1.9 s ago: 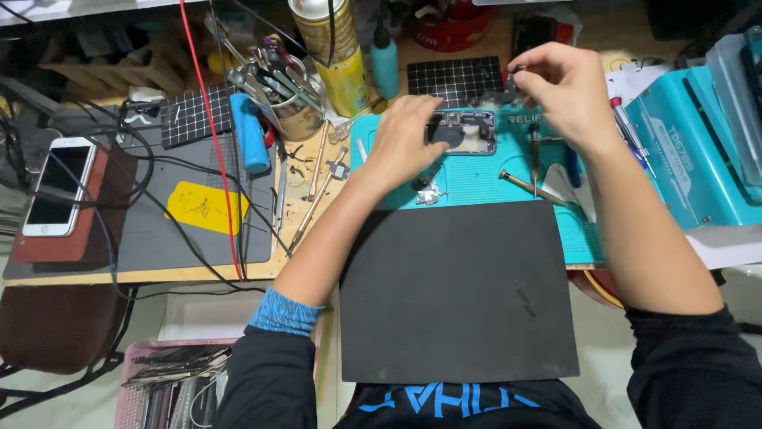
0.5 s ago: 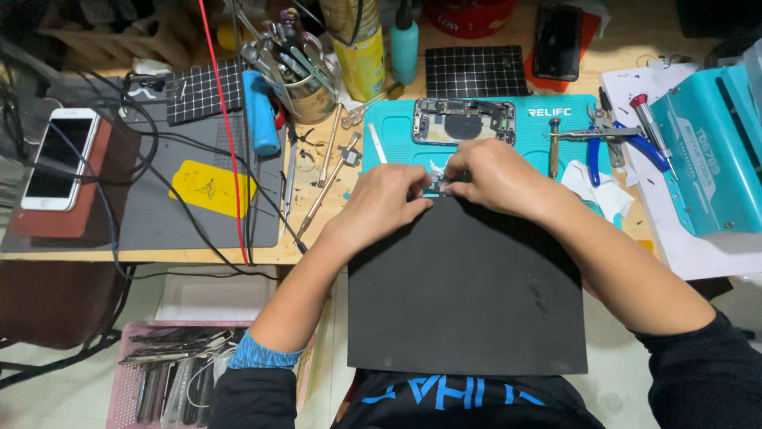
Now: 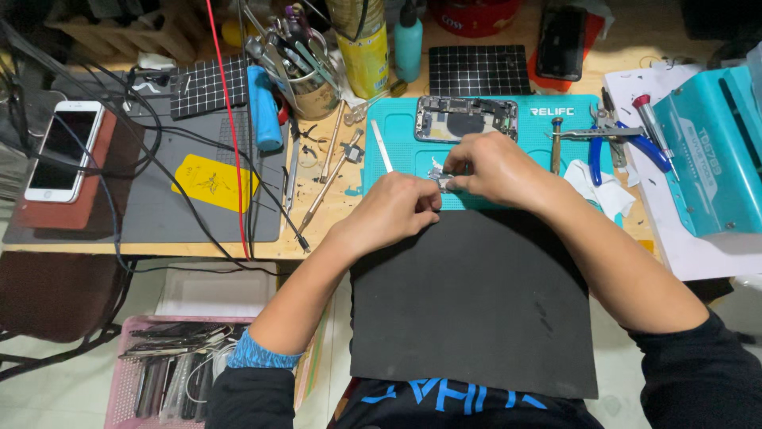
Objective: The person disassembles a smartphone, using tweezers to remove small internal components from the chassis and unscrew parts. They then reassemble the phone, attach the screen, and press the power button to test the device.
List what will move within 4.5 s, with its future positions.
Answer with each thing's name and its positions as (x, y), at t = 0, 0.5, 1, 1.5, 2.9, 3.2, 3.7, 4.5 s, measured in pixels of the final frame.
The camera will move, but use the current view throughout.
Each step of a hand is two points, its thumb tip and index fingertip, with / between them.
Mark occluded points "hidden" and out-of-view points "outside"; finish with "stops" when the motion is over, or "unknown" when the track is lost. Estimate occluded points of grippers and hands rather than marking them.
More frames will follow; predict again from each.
bunch of small metal phone parts: (441, 176) (441, 175) (439, 174) (436, 173) (449, 163) (449, 164) (450, 161) (459, 133)
left hand: (434, 217)/(431, 207) (435, 230)/(429, 221) (432, 199)/(426, 187) (427, 183)/(427, 168) (436, 181)/(435, 162) (443, 181)/(444, 164) (440, 176)/(441, 169) (431, 149)/(427, 143)
right hand: (451, 187)/(452, 167) (446, 188)/(442, 165) (437, 188)/(439, 153) (437, 190)/(444, 169) (468, 155)/(455, 147) (465, 153)/(457, 148) (459, 157)/(451, 145) (466, 162)/(466, 148)

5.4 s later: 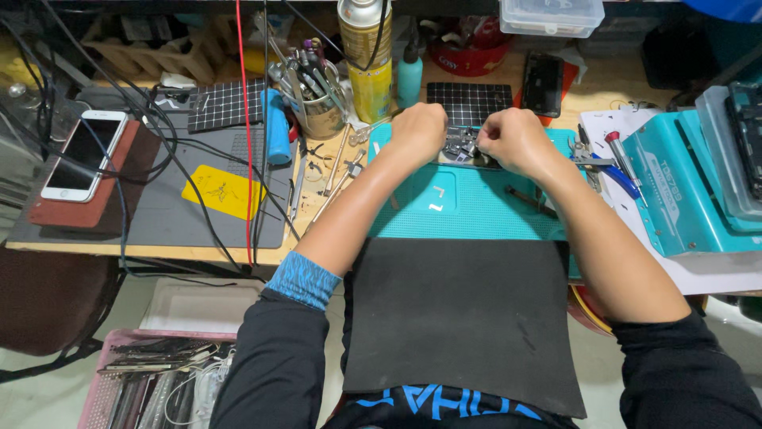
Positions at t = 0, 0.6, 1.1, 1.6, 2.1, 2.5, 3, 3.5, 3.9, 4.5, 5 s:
open phone chassis: (462, 147) (462, 147) (462, 147) (462, 147) (467, 147) (469, 148) (471, 150) (478, 150) (465, 148) stops
small silver brackets: (437, 200) (436, 205) (439, 201) (458, 143) hidden hidden hidden hidden hidden hidden hidden
left hand: (438, 130)/(442, 129) (427, 208)/(429, 200) (434, 192)/(434, 192) (419, 144)/(416, 144) (434, 139)/(439, 131) (449, 157)/(457, 157) (453, 161)/(457, 157) (463, 157)/(465, 152) (459, 141)/(469, 130) stops
right hand: (482, 139)/(486, 138) (446, 192)/(444, 182) (450, 187)/(449, 181) (464, 143)/(467, 137) (503, 157)/(501, 150) (494, 158)/(485, 148) (500, 142)/(488, 135) (494, 144)/(482, 136) (529, 142)/(520, 133) (522, 154)/(511, 144) (524, 153)/(517, 145)

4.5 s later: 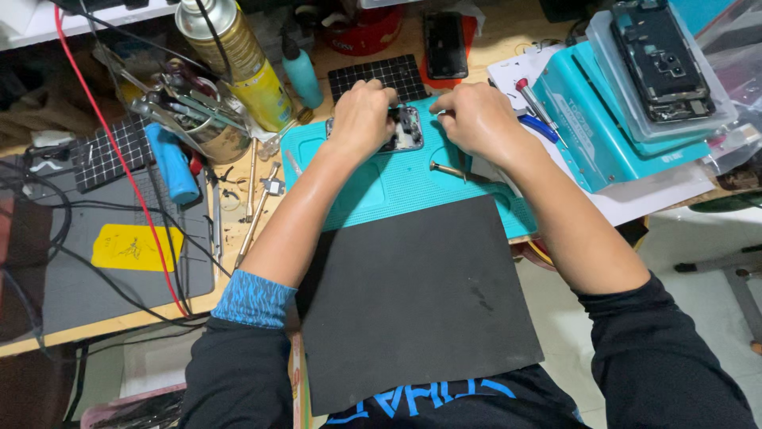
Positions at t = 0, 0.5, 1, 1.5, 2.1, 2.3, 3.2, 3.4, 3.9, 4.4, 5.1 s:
open phone chassis: (387, 129) (388, 130) (389, 130) (388, 131) (391, 131) (388, 129) (410, 82) (440, 46) (467, 37) (374, 81) (383, 84)
black phone screen assembly: (445, 45) (445, 45) (445, 45) (445, 45) (445, 45) (445, 45) (445, 45) (445, 45) (445, 45) (443, 44) (460, 36)
left hand: (385, 123)/(392, 105) (387, 120)/(391, 106) (391, 121)/(396, 103) (390, 121)/(396, 109) (387, 117)/(394, 102) (383, 110)/(388, 98) (358, 136)/(341, 96) (358, 121)/(354, 99) (427, 78)/(417, 62) (364, 88)/(373, 90) (365, 87)/(380, 83)
right hand: (447, 119)/(434, 111) (449, 117)/(441, 110) (445, 121)/(440, 114) (442, 118)/(424, 114) (423, 120)/(406, 100) (402, 156)/(394, 86) (435, 115)/(454, 68) (457, 80)/(486, 28) (471, 78)/(512, 31) (447, 45)/(466, 29) (440, 54)/(478, 40)

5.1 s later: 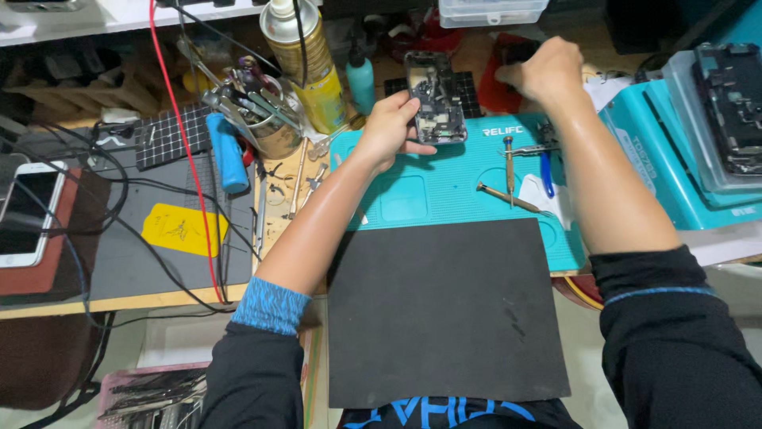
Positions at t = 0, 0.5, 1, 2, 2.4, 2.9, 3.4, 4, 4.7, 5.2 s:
open phone chassis: (435, 98) (515, 71) (493, 56) (504, 70) stops
black foam sheet: (444, 311) (444, 311) (444, 311) (444, 311) (444, 311) (444, 311) (444, 311) (444, 311) (439, 290) (450, 322)
white iPhone: (27, 212) (27, 212) (27, 212) (27, 212) (27, 212) (27, 212) (63, 200) (22, 317) (392, 99) (429, 110)
black phone screen assembly: (519, 57) (566, 65) (518, 73) (458, 94) stops
left hand: (415, 98)/(430, 96) (504, 62)/(512, 47) (498, 78)/(503, 73) (415, 141)/(407, 119) (212, 187)/(199, 175) (109, 223)/(30, 216) (134, 218)/(58, 214) (133, 323)/(17, 316) (405, 149)/(362, 96) (447, 150)/(404, 110)
right hand: (494, 73)/(535, 63) (570, 72)/(602, 46) (519, 87)/(554, 46) (413, 122)/(421, 110) (243, 187)/(235, 179) (157, 243)/(102, 211) (149, 235)/(146, 225) (106, 285)/(109, 279) (413, 216)/(408, 202) (412, 254)/(400, 238)

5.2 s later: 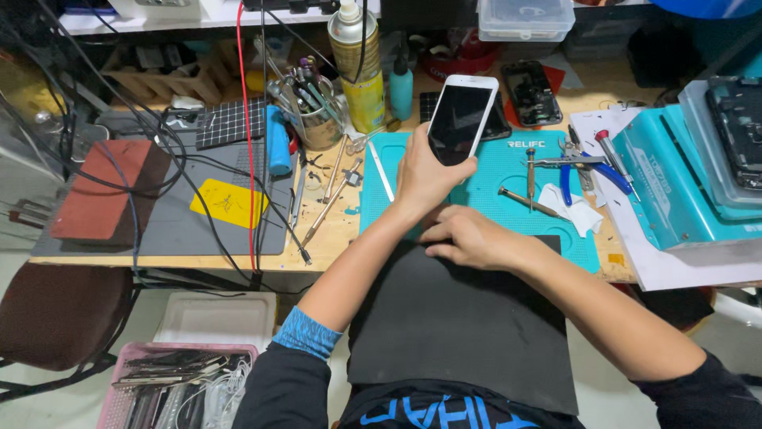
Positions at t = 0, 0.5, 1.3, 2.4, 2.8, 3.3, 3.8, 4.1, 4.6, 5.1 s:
white iPhone: (460, 120) (465, 113) (435, 129) (438, 146) (435, 140) (435, 150) (444, 143) (441, 132) (447, 132) (429, 134)
left hand: (472, 162)/(435, 124) (483, 157)/(433, 113) (458, 175)/(407, 134) (425, 156)/(429, 138) (438, 158)/(428, 112) (436, 171)/(439, 128) (414, 155)/(431, 137) (388, 131)/(431, 125) (392, 123)/(439, 121) (380, 123)/(425, 117)
right hand: (430, 256)/(419, 240) (434, 257)/(429, 247) (472, 172)/(472, 162) (434, 191)/(457, 126) (448, 192)/(450, 122) (454, 191)/(455, 139) (497, 154)/(474, 142) (511, 142)/(485, 145) (518, 141)/(503, 150) (502, 143)/(507, 113)

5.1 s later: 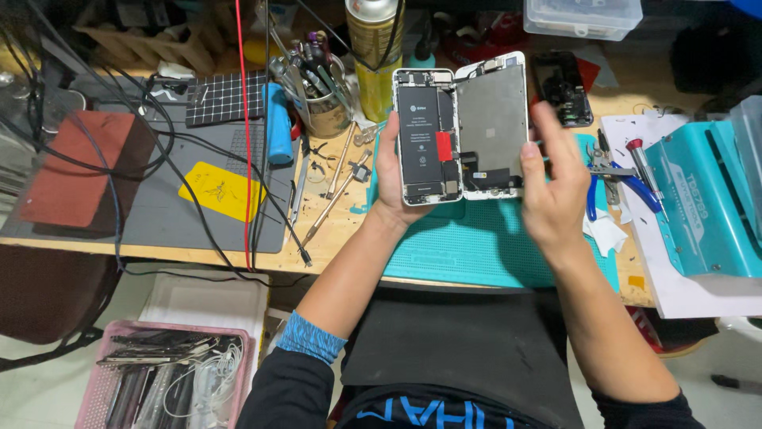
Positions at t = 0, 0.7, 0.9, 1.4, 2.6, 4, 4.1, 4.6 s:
white iPhone: (451, 133) (451, 135) (449, 135) (445, 136) (457, 137) (458, 139) (464, 144) (472, 164)
left hand: (393, 111)/(443, 108) (410, 142)/(446, 130) (409, 141)/(446, 128) (406, 140)/(442, 124) (409, 142)/(451, 132) (417, 131)/(461, 128) (424, 126)/(469, 130) (448, 133)/(467, 162)
right hand: (528, 147)/(537, 114) (460, 192)/(454, 153) (457, 190)/(449, 153) (461, 193)/(447, 163) (470, 192)/(456, 167) (511, 143)/(540, 93) (516, 146)/(517, 115) (502, 157)/(493, 126)

